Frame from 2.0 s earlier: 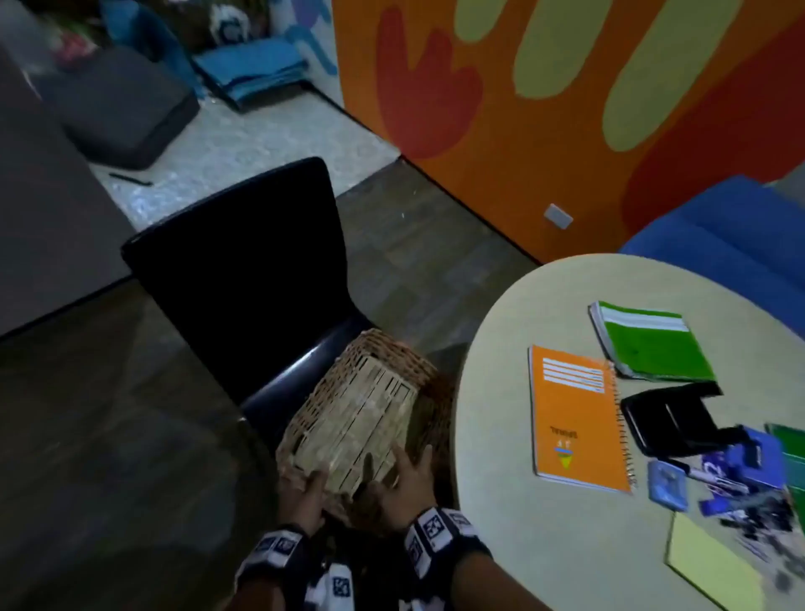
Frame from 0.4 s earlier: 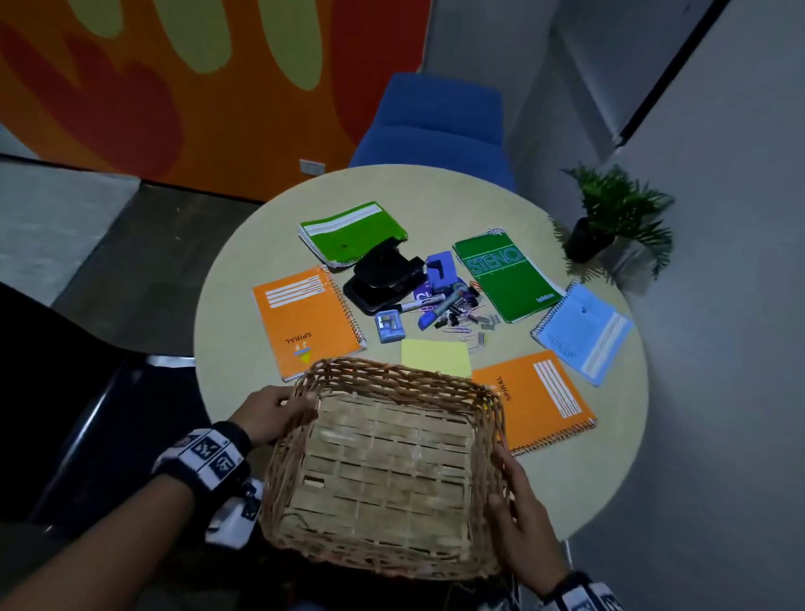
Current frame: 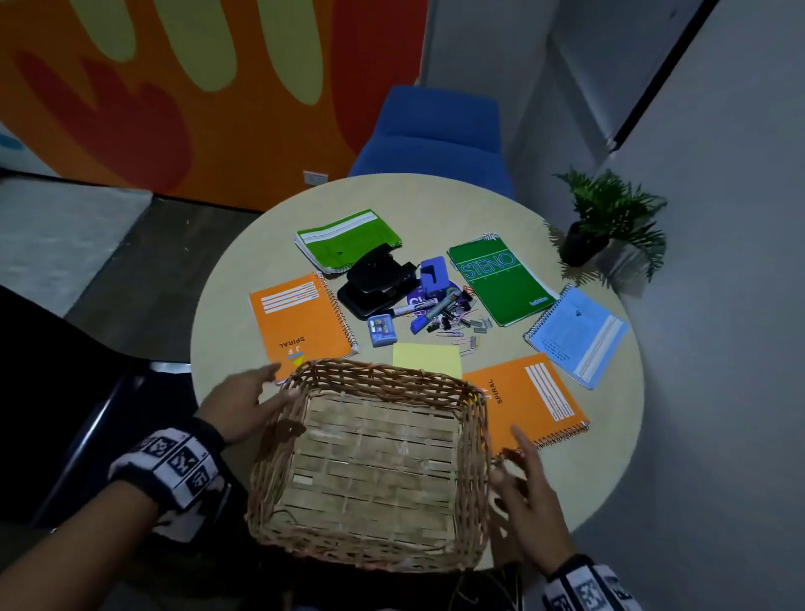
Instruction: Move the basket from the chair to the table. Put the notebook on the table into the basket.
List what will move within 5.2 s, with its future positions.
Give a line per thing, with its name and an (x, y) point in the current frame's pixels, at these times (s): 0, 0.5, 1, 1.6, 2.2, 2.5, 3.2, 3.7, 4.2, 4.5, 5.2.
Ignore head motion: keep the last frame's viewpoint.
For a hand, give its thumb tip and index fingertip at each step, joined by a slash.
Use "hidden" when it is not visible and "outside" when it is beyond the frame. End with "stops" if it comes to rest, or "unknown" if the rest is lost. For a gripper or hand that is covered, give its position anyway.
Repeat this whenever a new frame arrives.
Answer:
orange spiral notebook: (526, 403) (544, 398) (580, 384) (347, 440) (332, 438) (298, 433) (298, 433) (298, 433) hidden hidden hidden
orange spiral notebook: (303, 324) (303, 324) (303, 324) (303, 324) (303, 324) (303, 324) (297, 326) (315, 367) (343, 452) (344, 454) (343, 418)
left hand: (296, 391)/(282, 367) (527, 370)/(522, 363) (542, 367)/(534, 380) (301, 431)/(307, 389) (329, 470)/(329, 467) (332, 424)/(337, 417) (265, 326)/(268, 330) (272, 349)/(276, 321) (303, 451)/(310, 410) (296, 486)/(272, 482) (327, 250)/(325, 270)
right hand: (499, 465)/(512, 422) (538, 424)/(539, 437) (588, 379)/(599, 368) (392, 436)/(395, 425) (378, 432)/(387, 393) (368, 432)/(363, 421) (335, 335)/(343, 328) (361, 411)/(350, 379) (377, 478)/(384, 483) (375, 443)/(382, 447) (359, 287)/(358, 286)

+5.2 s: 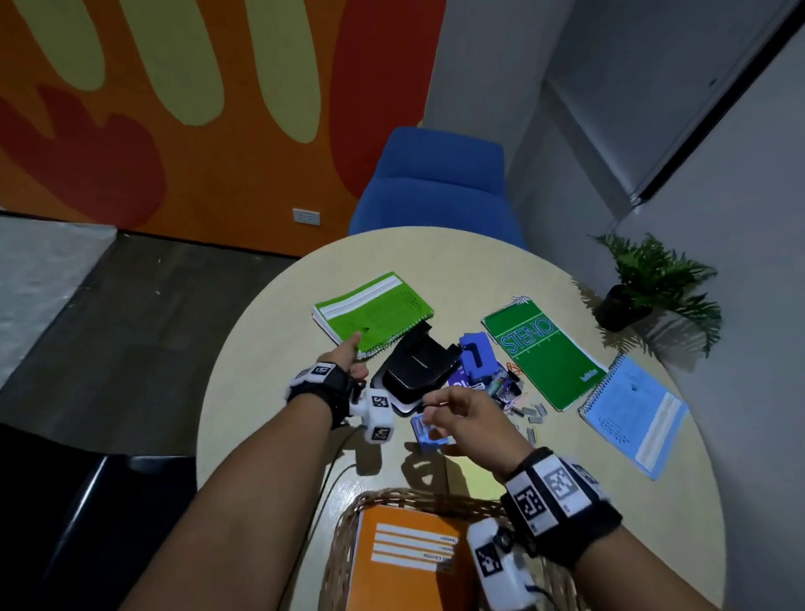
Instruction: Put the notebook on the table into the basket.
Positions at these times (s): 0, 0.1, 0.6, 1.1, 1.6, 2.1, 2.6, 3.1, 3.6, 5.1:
light green spiral notebook: (374, 312) (372, 312) (370, 293) (436, 571) outside (523, 559) stops
light blue spiral notebook: (634, 415) (634, 415) (634, 415) (634, 415) (634, 415) (634, 415) (640, 423) (672, 486) (515, 537) (372, 558)
left hand: (358, 331)/(356, 356) (367, 331)/(365, 349) (281, 312)/(292, 282) (361, 445)/(385, 432) (404, 549)/(418, 498) (556, 583)/(548, 559) (614, 419)/(592, 407) (694, 474)/(672, 463) (500, 530)/(486, 463) (587, 383)/(565, 371)
right hand: (429, 408)/(422, 402) (438, 407)/(432, 404) (441, 372)/(473, 329) (493, 508)/(471, 532) (470, 609)/(469, 600) (621, 487)/(617, 489) (657, 504)/(650, 466) (711, 537)/(698, 520) (583, 582)/(606, 590) (602, 371)/(612, 355)

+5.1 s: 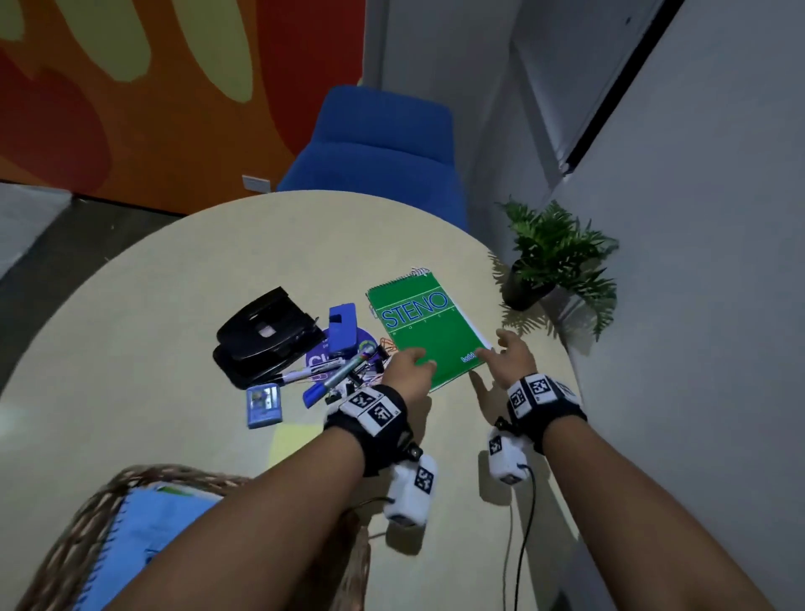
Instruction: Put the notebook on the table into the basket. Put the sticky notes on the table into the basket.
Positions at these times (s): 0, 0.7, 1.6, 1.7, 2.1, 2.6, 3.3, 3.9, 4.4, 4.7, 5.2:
green steno pad: (426, 328) (461, 321) (175, 600) outside outside (159, 590) stops
yellow sticky note pad: (292, 441) (292, 441) (292, 441) (292, 441) (292, 441) (292, 441) (306, 450) outside outside outside outside
small light blue box: (264, 404) (264, 404) (264, 404) (264, 404) (264, 404) (264, 404) (269, 404) (277, 417) (291, 496) hidden hidden
left hand: (432, 362)/(423, 349) (438, 358)/(420, 350) outside/(90, 585) outside/(67, 608) outside/(176, 561) (167, 591)/(194, 542) (252, 419)/(251, 403) (267, 433)/(267, 395) (279, 532)/(287, 491) (298, 567)/(320, 552) (292, 577)/(294, 559)
right hand: (476, 352)/(498, 335) (493, 350)/(485, 340) outside outside (217, 583)/(244, 540) (307, 456)/(312, 436) (340, 447)/(339, 432) outside/(302, 572) outside outside (351, 385)/(361, 376)

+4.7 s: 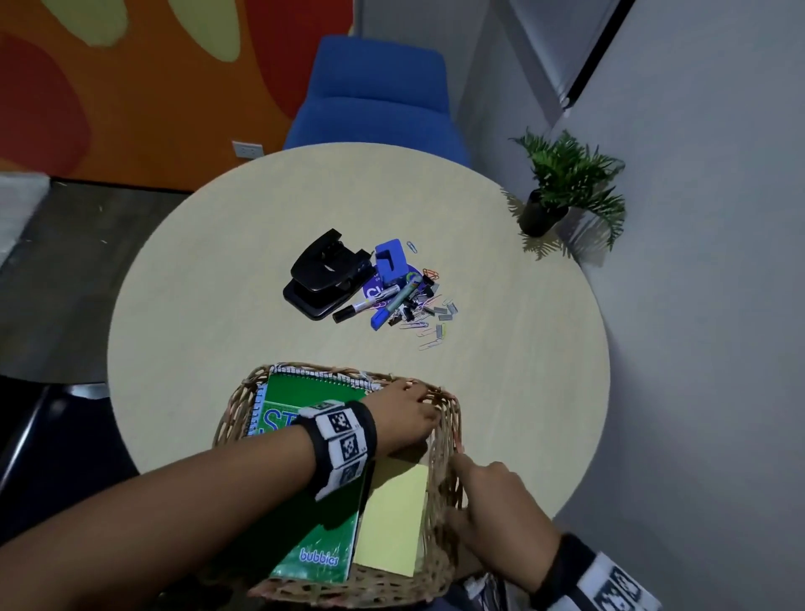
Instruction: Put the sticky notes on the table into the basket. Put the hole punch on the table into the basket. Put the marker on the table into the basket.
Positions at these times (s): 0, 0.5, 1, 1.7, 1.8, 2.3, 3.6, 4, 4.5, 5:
blue hole punch: (390, 261) (390, 261) (395, 248) (405, 456) (402, 446) (404, 438) stops
white marker with black cap: (366, 304) (366, 304) (366, 304) (366, 304) (366, 304) (366, 304) (393, 363) (372, 494) (370, 519) (372, 501)
grey marker with blue cap: (395, 302) (395, 302) (395, 302) (395, 302) (395, 302) (395, 302) (437, 357) (392, 531) (383, 490) (381, 496)
left hand: (411, 434)/(422, 425) (403, 446)/(399, 436) (411, 452)/(407, 435) (273, 435)/(295, 402) (247, 438)/(274, 395) (325, 305)/(325, 291) (390, 395)/(393, 370) (373, 539)/(383, 527) (366, 510)/(376, 488) (367, 503)/(382, 487)
right hand: (447, 501)/(442, 474) (426, 296)/(431, 289) (405, 248)/(419, 255) (428, 441)/(434, 452) (432, 436)/(427, 444) (407, 392)/(414, 382) (440, 404)/(442, 380) (393, 567)/(388, 525) (393, 527)/(386, 488) (398, 522)/(380, 492)

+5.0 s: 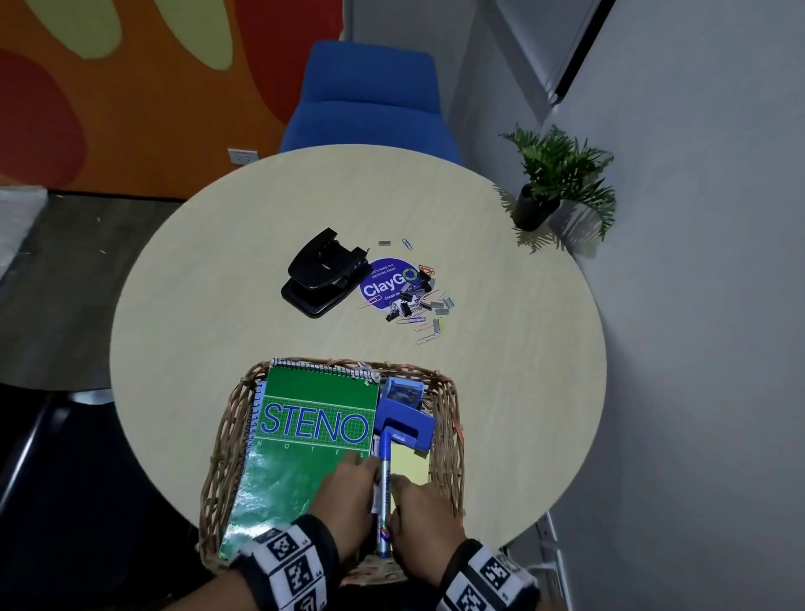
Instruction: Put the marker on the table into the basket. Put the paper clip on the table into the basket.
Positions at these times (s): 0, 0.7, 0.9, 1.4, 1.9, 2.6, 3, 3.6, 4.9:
black binder clip: (405, 309) (405, 309) (406, 308) (407, 293) (403, 461) stops
black binder clip: (392, 315) (392, 315) (395, 309) (402, 293) (402, 376) (402, 508) stops
left hand: (369, 493)/(384, 477) (389, 291)/(382, 279) (398, 302)/(387, 299) (395, 283)/(399, 287) (388, 443)/(393, 444) (396, 289)/(393, 282) (405, 291)/(405, 292) (409, 291)/(408, 288) (360, 381)/(367, 392)
right hand: (400, 510)/(382, 481) (438, 308)/(430, 295) (418, 310)/(404, 304) (420, 296)/(410, 286) (442, 408)/(427, 406) (446, 302)/(439, 296) (425, 289)/(411, 281) (427, 281)/(419, 275) (444, 419)/(429, 412)

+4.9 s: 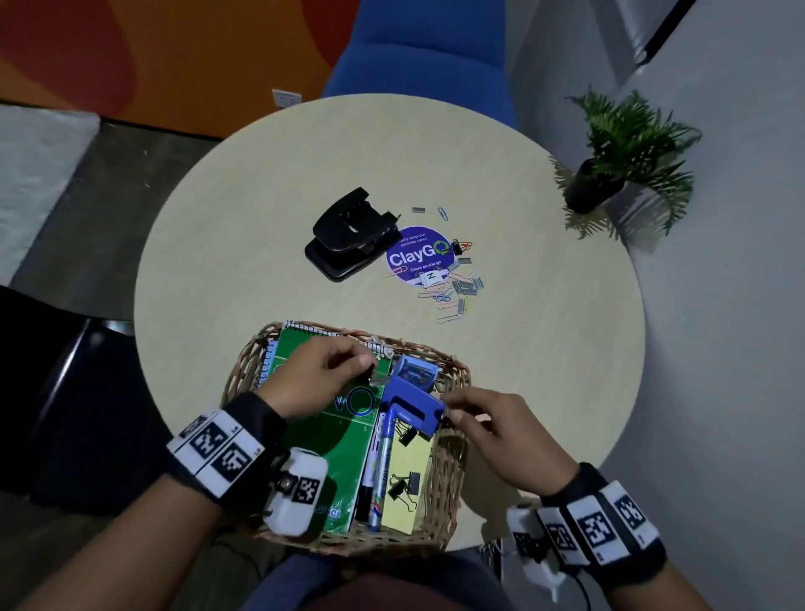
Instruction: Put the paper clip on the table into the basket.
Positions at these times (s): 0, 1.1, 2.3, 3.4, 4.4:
pink paper clip: (400, 270) hidden (416, 394) hidden hidden
left hand: (369, 358)/(376, 371) (407, 259)/(401, 257) (427, 372)/(423, 377) (433, 284)/(418, 289) (425, 276)/(435, 256)
right hand: (452, 411)/(437, 400) (455, 247)/(450, 242) (481, 393)/(472, 382) (462, 305)/(470, 303) (469, 290)/(459, 290)

